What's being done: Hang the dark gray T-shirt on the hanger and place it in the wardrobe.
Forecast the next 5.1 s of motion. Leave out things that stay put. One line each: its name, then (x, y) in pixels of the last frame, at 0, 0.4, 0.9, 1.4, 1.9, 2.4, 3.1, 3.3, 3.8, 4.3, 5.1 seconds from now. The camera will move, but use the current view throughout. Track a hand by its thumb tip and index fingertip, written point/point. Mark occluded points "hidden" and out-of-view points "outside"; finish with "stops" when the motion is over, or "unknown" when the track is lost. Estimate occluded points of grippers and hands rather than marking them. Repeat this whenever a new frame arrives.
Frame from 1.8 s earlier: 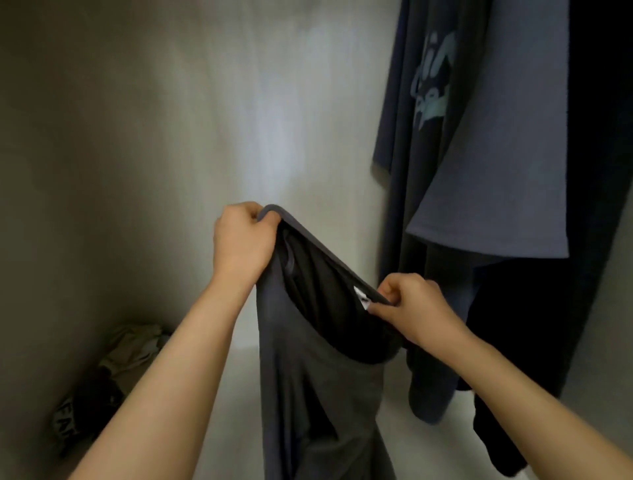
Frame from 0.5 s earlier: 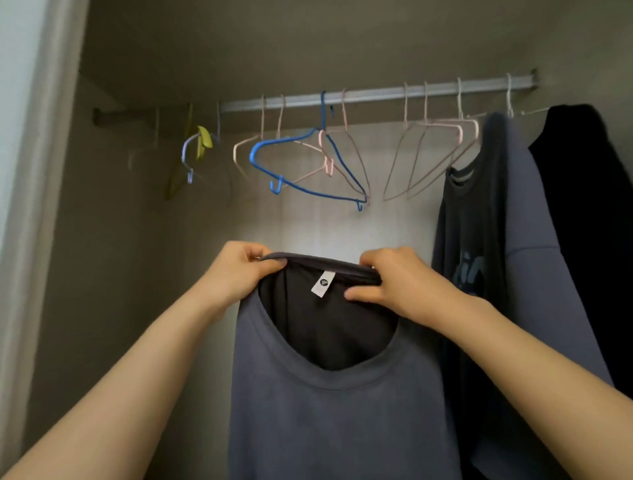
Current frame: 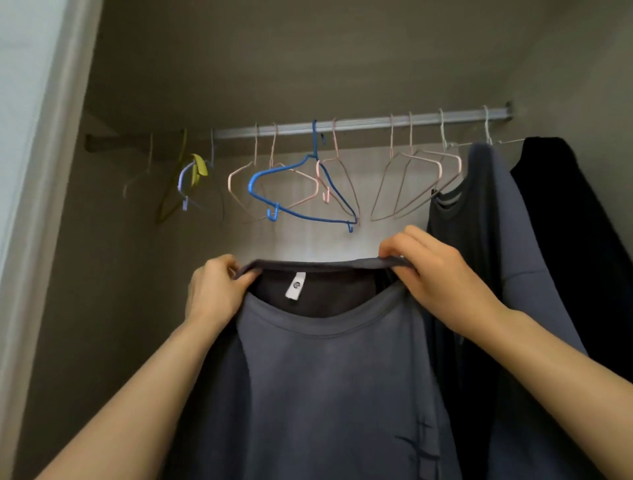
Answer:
dark gray T-shirt: (321, 381) (369, 389) (350, 389) (313, 374) (328, 364) (319, 352) (301, 400) (298, 434) outside outside outside
thin pale pink wire hanger: (420, 176) (420, 176) (420, 176) (420, 176) (418, 180) (415, 174) (425, 271) (410, 318) (341, 364) (308, 395) (310, 350)
left hand: (255, 265)/(236, 280) (280, 291)/(265, 296) (315, 245)/(316, 255) (321, 245)/(308, 254) (314, 243)/(302, 246) (319, 248)/(311, 255) (302, 288)/(296, 288) (296, 294)/(287, 297) (246, 348)/(228, 359) (265, 364)/(254, 375) (307, 291)/(302, 313)
right hand: (391, 262)/(380, 257) (432, 269)/(422, 267) (398, 296)/(415, 308) (423, 131)/(427, 138) (442, 156)/(443, 170) (442, 178)/(429, 178) (439, 272)/(425, 265) (433, 325)/(421, 318) (401, 377)/(408, 396) (372, 397)/(376, 422) (378, 348)/(341, 383)

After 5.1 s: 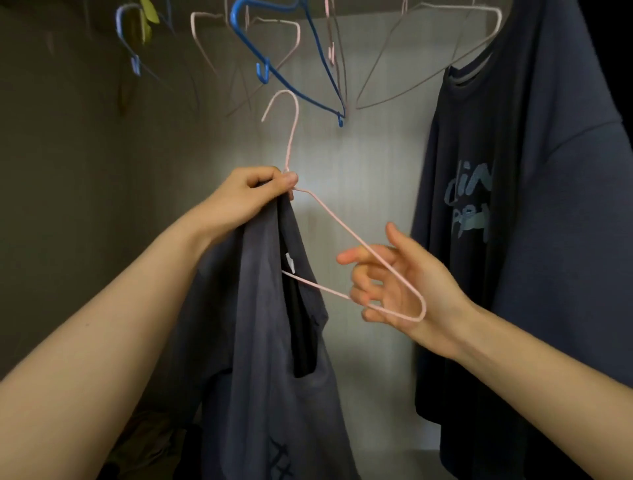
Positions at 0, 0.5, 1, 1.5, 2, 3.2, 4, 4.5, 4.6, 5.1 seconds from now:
dark gray T-shirt: (262, 356) (255, 368) (285, 367) (315, 357) (328, 343) (324, 320) (380, 320) (454, 283) (474, 277) (479, 226)
thin pale pink wire hanger: (302, 233) (296, 224) (275, 227) (310, 201) (326, 173) (303, 152) (336, 180) (416, 140) (432, 127) (456, 9)
left hand: (297, 174)/(292, 200) (300, 163)/(294, 193) (267, 184)/(253, 207) (318, 177)/(311, 197) (261, 171)/(257, 199) (246, 164)/(247, 189) (301, 205)/(297, 225) (374, 180)/(377, 201) (393, 173)/(400, 194) (495, 103)/(471, 86)
right hand: (377, 228)/(335, 263) (317, 354)/(271, 316) (354, 361)/(371, 342) (358, 237)/(381, 248) (372, 161)/(385, 174) (386, 185)/(407, 181) (432, 202)/(411, 222) (475, 130)/(464, 152) (480, 114)/(468, 129) (467, 22)/(465, 23)

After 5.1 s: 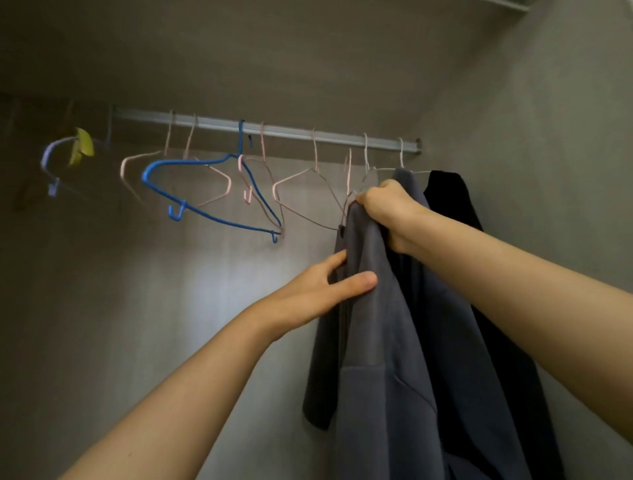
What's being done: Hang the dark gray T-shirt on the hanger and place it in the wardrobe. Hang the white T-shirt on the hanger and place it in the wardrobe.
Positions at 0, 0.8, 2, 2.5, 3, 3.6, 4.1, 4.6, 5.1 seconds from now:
dark gray T-shirt: (381, 361) (326, 329) (354, 424) (389, 460) hidden hidden hidden hidden hidden
thin pale pink wire hanger: (349, 196) (321, 172) (356, 177) hidden hidden hidden hidden hidden hidden
left hand: (379, 270)/(365, 243) (326, 272)/(327, 268) (328, 376)/(310, 356) outside unknown
right hand: (359, 199)/(358, 198) (328, 178)/(329, 184) (335, 331)/(333, 286) outside unknown

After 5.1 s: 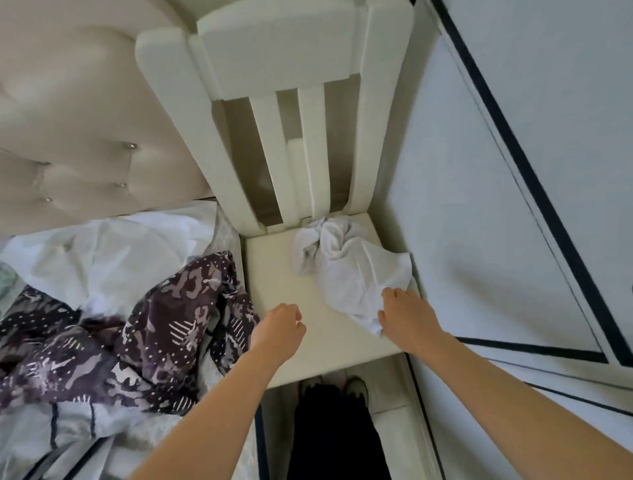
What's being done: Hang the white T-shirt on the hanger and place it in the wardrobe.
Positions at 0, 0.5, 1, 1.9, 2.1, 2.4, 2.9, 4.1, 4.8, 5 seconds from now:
white T-shirt: (354, 269) (346, 268) (349, 268) (347, 270) (344, 293) (344, 305) (442, 365) hidden hidden hidden
left hand: (298, 319)/(299, 315) (327, 256)/(316, 255) (330, 249)/(329, 254) (344, 277)/(355, 271) (327, 294)/(337, 279) (319, 313)/(314, 240) (454, 302)/(476, 317) unknown
right hand: (381, 304)/(386, 301) (356, 253)/(363, 234) (348, 251)/(354, 257) (336, 234)/(345, 250) (348, 248)/(341, 246) (381, 245)/(366, 245) (571, 288)/(554, 295) unknown

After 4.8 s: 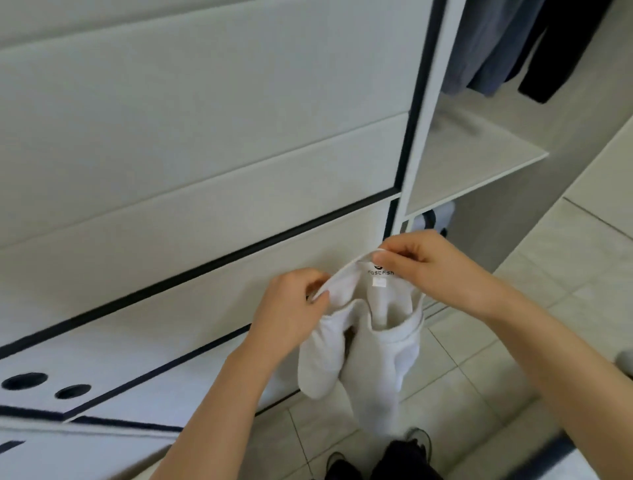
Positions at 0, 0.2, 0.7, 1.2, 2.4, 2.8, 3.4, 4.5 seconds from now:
white T-shirt: (366, 341) (390, 341) (503, 280) (582, 171) (510, 82) (503, 69) outside outside
left hand: (324, 294)/(329, 296) (361, 271)/(355, 279) (505, 190)/(490, 206) (576, 44)/(568, 68) (411, 48)/(416, 55) outside/(438, 6) outside outside
right hand: (370, 254)/(393, 279) (411, 252)/(441, 271) (512, 205)/(537, 212) (603, 116)/(625, 135) outside outside outside unknown

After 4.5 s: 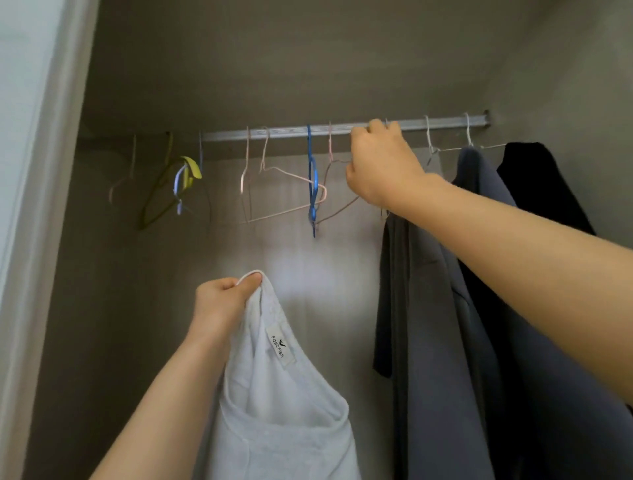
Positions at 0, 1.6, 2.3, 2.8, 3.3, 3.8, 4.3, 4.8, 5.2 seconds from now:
white T-shirt: (277, 411) (276, 474) outside outside outside (279, 479) outside (288, 474) (320, 447)
pink hanger with small hooks: (334, 186) (362, 273) (338, 348) (315, 385) (314, 349) (303, 312) (296, 313) (260, 302) (255, 270)
left hand: (259, 272)/(254, 284) (265, 301)/(249, 316) (241, 341)/(230, 357) (221, 361)/(202, 379) (280, 287)/(268, 316) (270, 240)/(273, 279) (270, 246)/(269, 285) (223, 258)/(224, 297) (220, 243)/(219, 286)
right hand: (357, 161)/(359, 144) (363, 274)/(361, 291) (402, 327)/(407, 361) (384, 352)/(403, 392) (373, 334)/(379, 371) (381, 312)/(358, 331) outside/(345, 477) (376, 369)/(376, 369) (389, 266)/(394, 279)

